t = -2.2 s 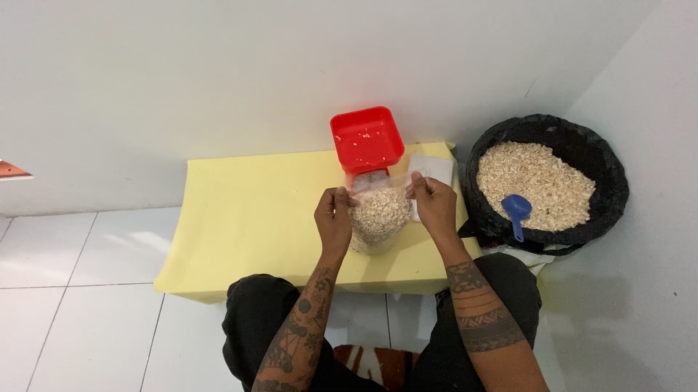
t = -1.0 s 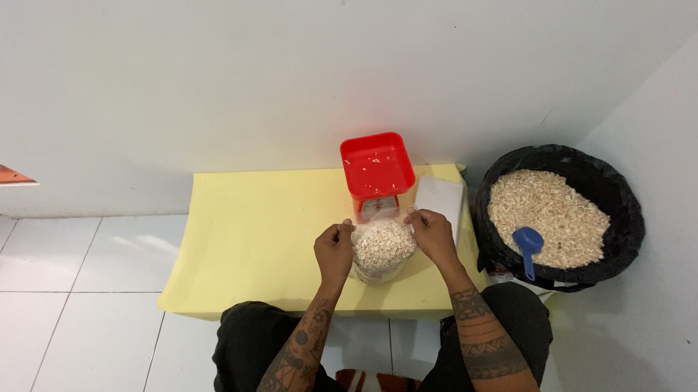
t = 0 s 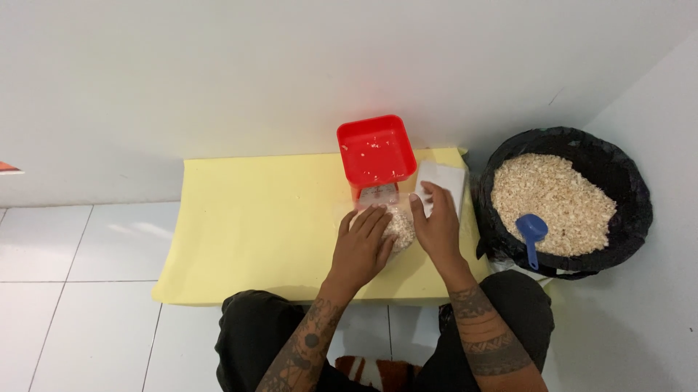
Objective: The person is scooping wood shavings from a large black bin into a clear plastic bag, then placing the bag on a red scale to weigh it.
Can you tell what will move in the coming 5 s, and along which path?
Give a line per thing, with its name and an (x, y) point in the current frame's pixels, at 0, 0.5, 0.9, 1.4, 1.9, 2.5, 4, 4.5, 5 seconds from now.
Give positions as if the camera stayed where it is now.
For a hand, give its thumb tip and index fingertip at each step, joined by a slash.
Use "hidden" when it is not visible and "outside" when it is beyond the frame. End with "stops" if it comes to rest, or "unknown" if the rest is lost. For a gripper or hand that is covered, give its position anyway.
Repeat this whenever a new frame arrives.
clear plastic bag of wood shavings: (395, 226) (379, 226) (381, 229) (385, 232) (381, 230) (381, 226) (375, 210) (386, 105) (383, 123)
left hand: (394, 236)/(390, 216) (389, 234)/(377, 208) (380, 225)/(375, 206) (366, 221)/(324, 202) (355, 217)/(362, 210) (346, 218)/(342, 205) (356, 219)/(333, 205) (352, 105)/(351, 91) (353, 114)/(357, 102)
right hand: (411, 197)/(423, 186) (389, 210)/(379, 200) (385, 211)/(377, 202) (411, 199)/(427, 188) (425, 194)/(415, 189) (430, 189)/(411, 193) (415, 208)/(408, 200) (421, 127)/(423, 106) (404, 138)/(411, 123)

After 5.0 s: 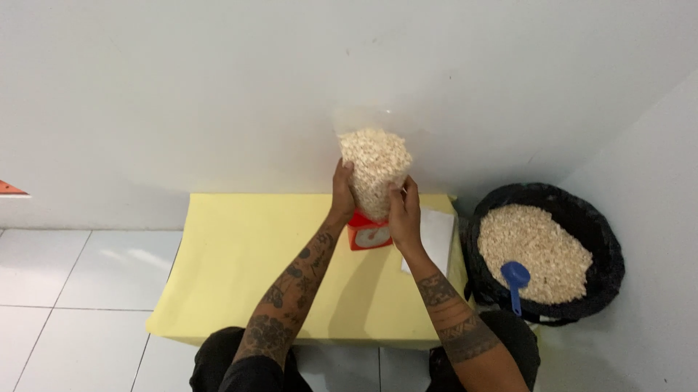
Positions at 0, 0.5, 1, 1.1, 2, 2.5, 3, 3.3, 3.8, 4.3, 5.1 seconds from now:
clear plastic bag of wood shavings: (375, 169) (385, 170) (384, 170) (384, 170) (384, 170) (388, 162) (392, 162) (393, 162) (399, 165) (375, 210) (360, 268)
left hand: (348, 159)/(353, 148) (343, 164)/(347, 152) (311, 196)/(310, 183) (307, 197)/(309, 186) (336, 188)/(333, 174) (361, 193)/(351, 172) (367, 192)/(357, 171) (366, 197)/(356, 172) (366, 207)/(353, 172) (356, 249)/(334, 206) (367, 304)/(339, 258)
right hand: (392, 186)/(400, 172) (390, 192)/(409, 176) (414, 188)/(423, 175) (420, 189)/(425, 175) (416, 198)/(420, 185) (397, 194)/(410, 182) (384, 204)/(393, 182) (385, 205)/(392, 185) (388, 211)/(394, 189) (378, 256)/(378, 229) (382, 299)/(383, 268)

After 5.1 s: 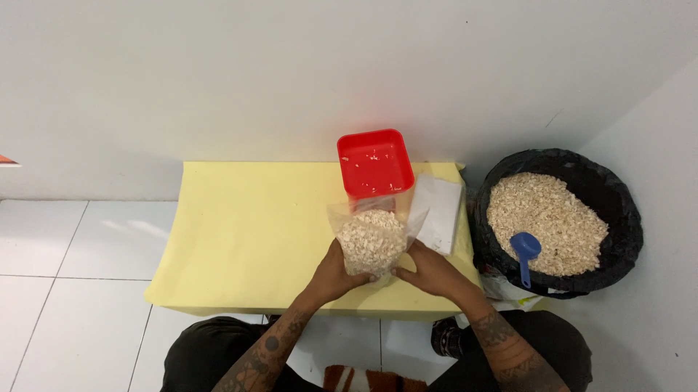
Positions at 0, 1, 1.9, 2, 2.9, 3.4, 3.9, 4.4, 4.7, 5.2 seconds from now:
clear plastic bag of wood shavings: (372, 242) (379, 236) (385, 230) stops
blue plastic scoop: (525, 250) (525, 250) (525, 250) (525, 250) (515, 238) (526, 216) (518, 202) (523, 215) (528, 210) (530, 204)
left hand: (381, 279)/(349, 232) (352, 200)/(357, 194) (358, 223)/(333, 198) (375, 251)/(349, 228) (481, 226)/(478, 206) (475, 236)/(473, 214) (473, 237)/(470, 216) (472, 236)/(467, 215) (471, 236)/(465, 213) (474, 227)/(470, 207)
right hand: (396, 272)/(396, 240) (420, 202)/(410, 199) (446, 193)/(446, 178) (459, 197)/(461, 180) (515, 262)/(526, 246) (544, 234)/(540, 223) (531, 217)/(525, 212) (538, 228)/(529, 221) (551, 221)/(557, 211) (549, 220)/(550, 212)

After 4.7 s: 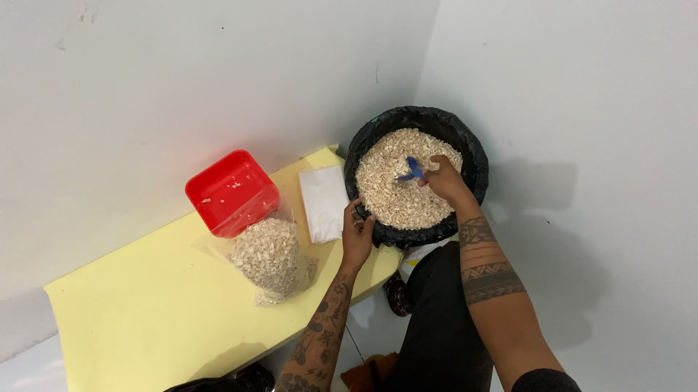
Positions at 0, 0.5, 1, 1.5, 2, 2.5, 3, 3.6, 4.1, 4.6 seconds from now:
clear plastic bag of wood shavings: (269, 257) (269, 257) (269, 257) (269, 257) (288, 260) (284, 265) (286, 267) (273, 257) stops
blue plastic scoop: (411, 170) (410, 165) (416, 154) (367, 163) (312, 181) (265, 228) (254, 232) (417, 171) (406, 184) (398, 202)
left hand: (371, 217)/(358, 200) (368, 209)/(359, 193) (372, 241)/(367, 211) (251, 263)/(249, 235) (271, 268)/(285, 252) (260, 263)/(272, 249) (259, 262)/(271, 248) (332, 277)/(341, 264) (313, 267)/(321, 255) (242, 264)/(197, 244)
right hand: (429, 172)/(432, 161) (427, 172)/(426, 164) (437, 165)/(435, 155) (395, 177)/(393, 164) (351, 185)/(346, 172) (306, 224)/(296, 216) (297, 228)/(289, 221) (431, 194)/(428, 178) (396, 222)/(414, 194) (339, 235)/(342, 206)

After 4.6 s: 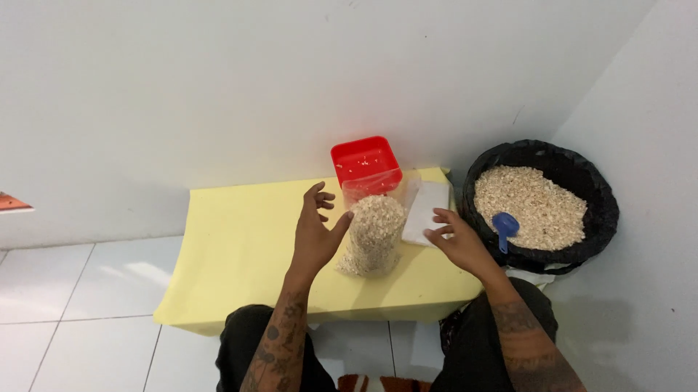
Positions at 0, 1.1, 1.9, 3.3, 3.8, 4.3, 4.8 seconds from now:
clear plastic bag of wood shavings: (373, 232) (370, 230) (368, 225) (377, 234) (384, 239) (384, 242) (381, 245)
left hand: (349, 217)/(321, 187) (361, 203)/(363, 195) (331, 193)/(333, 190) (357, 228)/(352, 216) (369, 232)/(368, 231) (367, 241)/(366, 238) (363, 242)/(361, 239)
right hand: (427, 234)/(435, 212) (400, 188)/(399, 177) (418, 188)/(413, 174) (399, 215)/(396, 219) (408, 217)/(400, 224) (407, 223)/(399, 233) (400, 223)/(398, 235)

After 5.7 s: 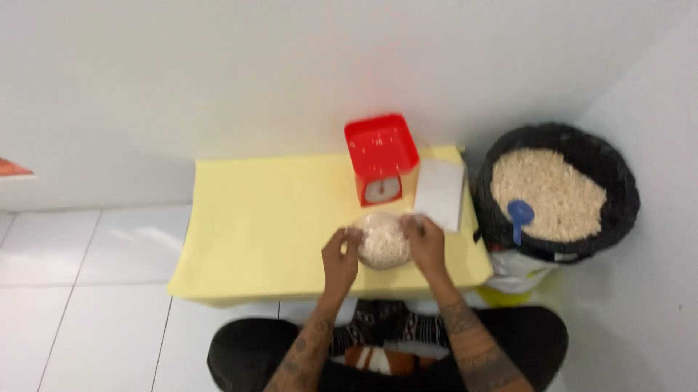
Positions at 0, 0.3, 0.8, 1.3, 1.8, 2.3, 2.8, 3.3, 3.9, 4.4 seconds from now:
clear plastic bag of wood shavings: (383, 241) (382, 241) (383, 247) (385, 247) (384, 248) (382, 248) (391, 252) (378, 251) stops
left hand: (357, 233)/(363, 235) (364, 226)/(363, 236) (361, 229)/(364, 240) (364, 230)/(366, 242) (358, 230)/(361, 242) (357, 228)/(344, 216) (399, 294)/(399, 225) (369, 291)/(376, 218) (372, 279)/(377, 219) (373, 279)/(377, 220)
right hand: (405, 218)/(403, 229) (402, 214)/(401, 230) (402, 221)/(400, 232) (405, 223)/(402, 234) (413, 228)/(405, 233) (410, 226)/(405, 221) (400, 231)/(424, 207) (372, 283)/(381, 220) (375, 277)/(380, 218) (375, 276)/(380, 218)

